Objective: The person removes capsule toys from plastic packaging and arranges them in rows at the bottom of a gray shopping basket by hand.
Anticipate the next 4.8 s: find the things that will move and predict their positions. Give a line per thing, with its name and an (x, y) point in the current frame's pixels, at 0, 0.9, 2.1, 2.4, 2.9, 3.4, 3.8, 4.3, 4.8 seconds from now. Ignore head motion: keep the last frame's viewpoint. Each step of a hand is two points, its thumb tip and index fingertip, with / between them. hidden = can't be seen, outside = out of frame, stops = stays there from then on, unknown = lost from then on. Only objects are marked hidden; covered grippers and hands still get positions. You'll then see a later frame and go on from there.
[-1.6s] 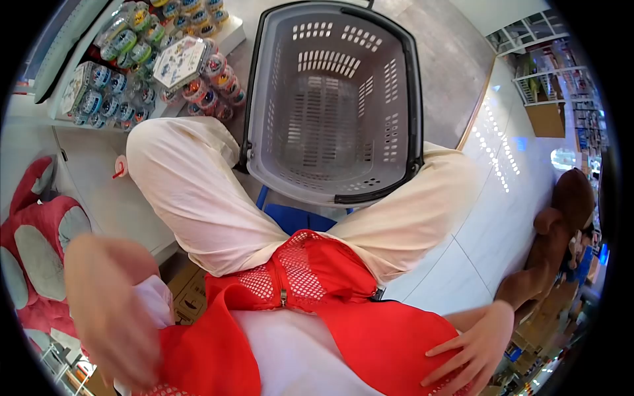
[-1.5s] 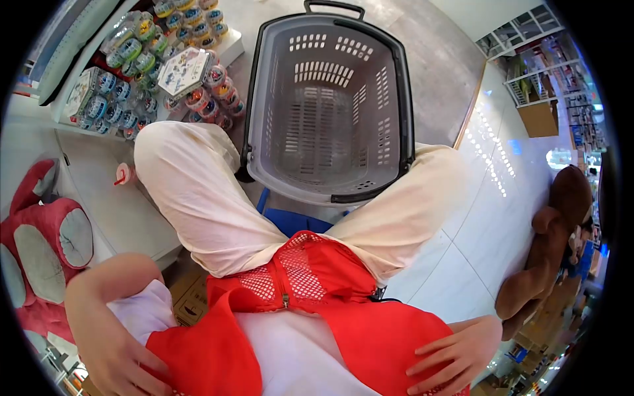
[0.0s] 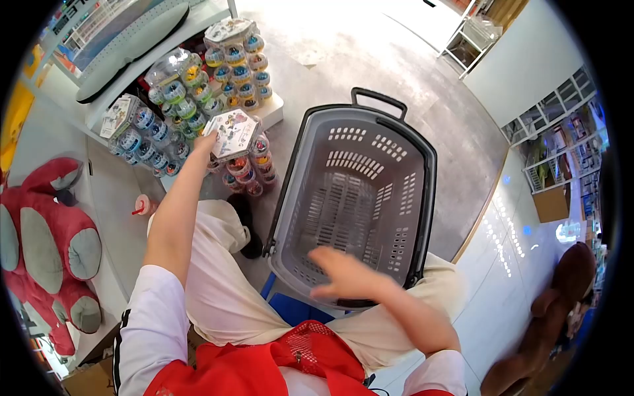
gray shopping basket: (352, 203) (360, 160) (362, 153) (358, 154) (356, 151) (356, 153) (362, 154) (370, 170) (377, 171)
clear hexagonal display pack of pink capsules: (241, 153) (266, 146) (245, 87) (245, 87) (245, 87) (254, 147) (248, 148) (237, 159) (229, 160)
left hand: (218, 129)/(206, 136) (239, 137)/(245, 150) (267, 110)/(294, 121) (157, 176)/(209, 145) (201, 111)/(263, 98) (255, 170)/(253, 129) (241, 158)/(229, 122) (228, 171)/(205, 141) unknown
right hand: (315, 286)/(313, 250) (326, 231)/(329, 221) (307, 234)/(309, 207) (304, 235)/(306, 208) (302, 229)/(309, 205) (299, 222)/(311, 195) (308, 223)/(320, 198) (296, 215)/(321, 193) (303, 204)/(325, 185)

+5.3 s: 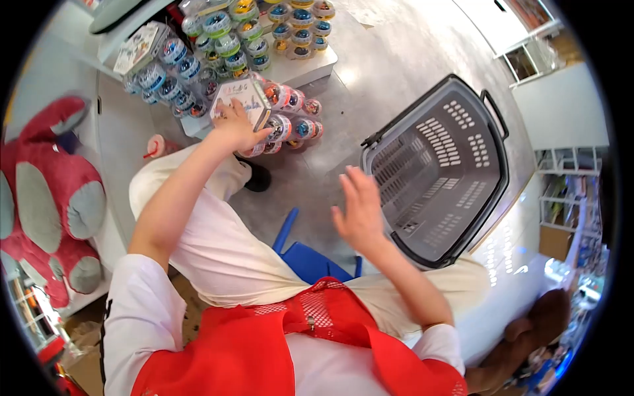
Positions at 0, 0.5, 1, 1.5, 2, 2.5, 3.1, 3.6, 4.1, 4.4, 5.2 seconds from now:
gray shopping basket: (436, 173) (436, 173) (436, 173) (436, 173) (436, 173) (432, 166) (433, 161) (436, 174) stops
clear hexagonal display pack of pink capsules: (267, 117) (270, 101) (286, 119) (294, 136) (299, 152) (301, 139) (322, 162) (322, 162) (321, 161) (315, 159) (312, 159)
pink capsule with light blue toy: hidden hidden hidden hidden hidden (313, 166) (336, 177) (336, 176) (332, 174) (317, 176) (303, 168)
left hand: (268, 134)/(232, 98) (251, 104)/(234, 80) (254, 95)/(256, 103) (269, 108)/(267, 116) (274, 106)/(262, 100) (278, 84)/(281, 86) (317, 134)/(319, 109) (320, 126)/(325, 106) (317, 158)/(315, 138) (301, 157)/(299, 137) (295, 142)/(287, 134)
right hand: (337, 209)/(346, 175) (272, 106)/(302, 87) (292, 135)/(330, 128) (302, 155)/(320, 146) (287, 156)/(316, 146) (361, 193)/(374, 168) (373, 218)/(378, 190) (370, 249)/(373, 227) (320, 179)/(343, 167) (310, 178)/(331, 168) (310, 170)/(336, 144)

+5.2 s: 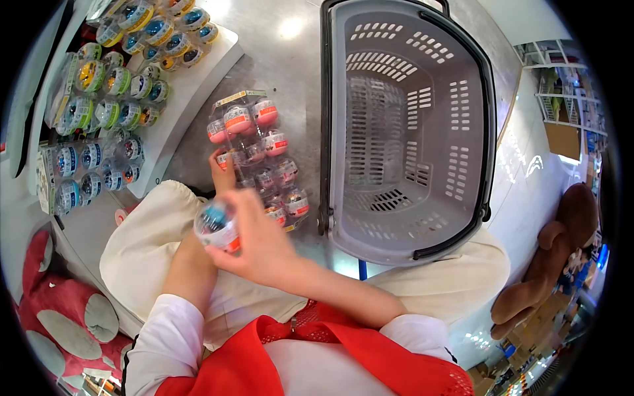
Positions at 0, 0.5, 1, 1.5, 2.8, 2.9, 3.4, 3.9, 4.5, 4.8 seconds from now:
gray shopping basket: (404, 134) (404, 134) (404, 124) (418, 115) (401, 152) stops
pink capsule with light blue toy: (218, 226) (374, 165) (353, 190) hidden (377, 176) (379, 186) (390, 173) stops
pink capsule with brownish toy: (296, 204) (281, 214) (275, 218) (277, 221) (277, 221) (277, 221) (266, 222) (267, 214) (266, 212) (262, 238)
pink capsule with orange toy: (274, 213) (252, 226) (245, 224) (239, 238) stops
pink capsule with gray multicolored toy: (237, 119) (216, 132) (234, 124) (218, 139) stops
left hand: (229, 155)/(219, 150) (223, 146)/(221, 150) (233, 139)/(228, 140) (232, 138)/(225, 142) (229, 144)/(221, 147) (231, 146)/(215, 145) (258, 184)/(229, 164) (261, 190)/(231, 166) stops
right hand: (214, 243)/(229, 193) (370, 171)/(382, 148) (343, 138)/(356, 120) (374, 185)/(380, 133) (390, 267)/(378, 237) (377, 263)/(363, 235) (270, 225)/(277, 207) (263, 219)/(282, 200) (260, 218)/(278, 199) (260, 247)/(268, 218)

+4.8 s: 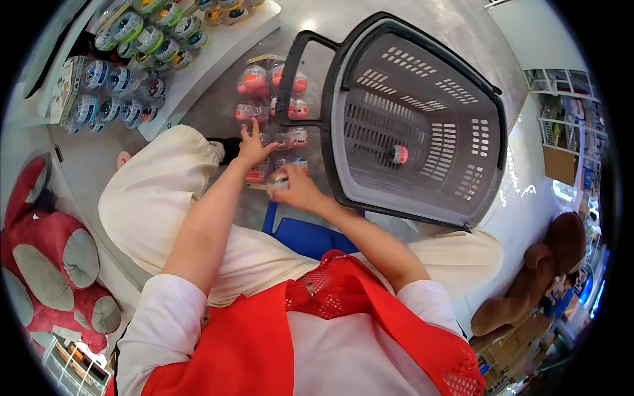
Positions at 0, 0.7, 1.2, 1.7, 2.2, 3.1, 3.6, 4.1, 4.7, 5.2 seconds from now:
clear hexagonal display pack of pink capsules: (271, 123) (267, 128) (268, 128) (270, 127) (274, 124) (287, 84) stops
pink capsule with light blue toy: (397, 154) (397, 154) (397, 154) (397, 154) (397, 154) (397, 154) (397, 154) (392, 135) (384, 111) (373, 95)
pink capsule with brownish toy: (279, 182) (470, 178) (470, 171) (454, 173) (441, 173) (384, 105) (358, 92) stops
pink capsule with orange toy: (257, 174) (273, 180) (270, 178) (274, 180) (277, 174) (405, 163) (380, 160) (377, 173) (369, 178) (366, 171)
left hand: (276, 146)/(252, 118) (266, 173)/(244, 144) (265, 168)/(243, 153) (276, 168)/(257, 167) (279, 166)/(254, 156) (385, 187)/(420, 142) (373, 160)/(390, 151) (374, 167)/(392, 157) (378, 164)/(391, 154) (377, 154)/(389, 144)
right hand: (273, 194)/(285, 168) (489, 179)/(465, 163) (487, 171)/(467, 157) (471, 170)/(447, 160) (458, 169)/(435, 161) (370, 107)/(387, 98) (348, 98)/(365, 86) (381, 133)/(392, 116) (380, 120)/(389, 102) (363, 101)/(383, 86)

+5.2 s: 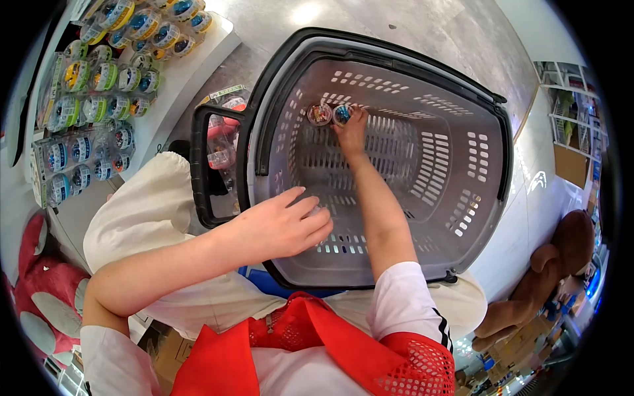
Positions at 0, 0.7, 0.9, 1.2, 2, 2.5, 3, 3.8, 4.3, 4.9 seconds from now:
gray shopping basket: (374, 160) (374, 160) (374, 160) (374, 160) (379, 157) (385, 160) (391, 161) stops
clear hexagonal display pack of pink capsules: (224, 137) (224, 137) (224, 137) (224, 137) (224, 137) (224, 137) (225, 169) (231, 167) (235, 166) (239, 162)
pink capsule with orange toy: (315, 230) (345, 163) (349, 153) (373, 125) (368, 115) (370, 118) stops
pink capsule with dark blue toy: hidden hidden hidden hidden hidden (188, 189) (241, 142) (247, 142) (249, 165) (234, 167)
pink capsule with gray multicolored toy: hidden hidden hidden hidden hidden hidden (197, 126) (209, 122) stops
left hand: (305, 234)/(322, 221) (355, 228)/(362, 168) (348, 210)/(375, 157) (284, 152)/(300, 110) (290, 143)/(309, 112) (252, 111)/(271, 84) (195, 131)/(190, 118) (218, 129)/(199, 112) (218, 126)/(202, 112) (212, 113)/(206, 117)
right hand: (331, 124)/(353, 103) (359, 213)/(345, 170) (366, 168)/(351, 165) (369, 127)/(379, 125) (359, 120)/(382, 105) (312, 214)/(319, 190) (228, 169)/(245, 150) (234, 148)/(250, 128) (242, 164)/(258, 152) (223, 174)/(240, 152)

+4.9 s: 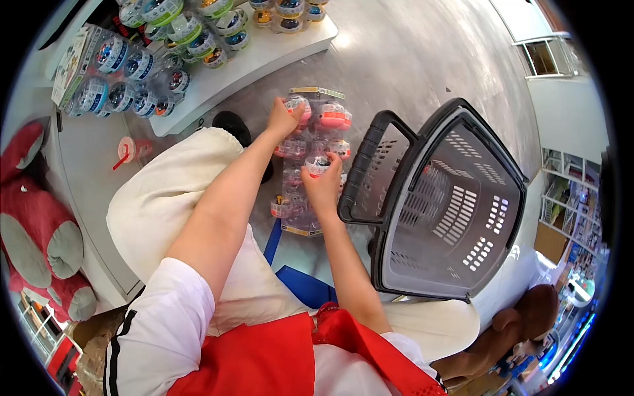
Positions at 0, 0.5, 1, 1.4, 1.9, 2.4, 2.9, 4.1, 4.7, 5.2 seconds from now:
clear hexagonal display pack of pink capsules: (310, 161) (362, 130) stops
pink capsule with dark blue toy: (317, 165) (265, 250) (465, 257) (456, 184) (441, 174) (434, 171) (489, 198) (434, 171) stops
pink capsule with gray multicolored toy: (297, 109) (304, 61) (392, 160) (406, 201) (385, 231) (410, 204) (417, 196) (447, 180) stops
left hand: (304, 103)/(287, 104) (286, 54)/(309, 54) (407, 226)/(467, 199) (423, 238)/(463, 228) (402, 234)/(434, 227) (439, 216)/(470, 200) (441, 225)/(464, 198) (414, 189)/(430, 174) unknown
right hand: (303, 169)/(329, 154) (256, 259)/(265, 221) (484, 243)/(459, 238) (449, 185)/(462, 180) (433, 169)/(446, 175) (432, 176)/(439, 170) (450, 223)/(441, 197) (441, 175)/(430, 180) (435, 167)/(430, 170) (449, 178)/(445, 184)

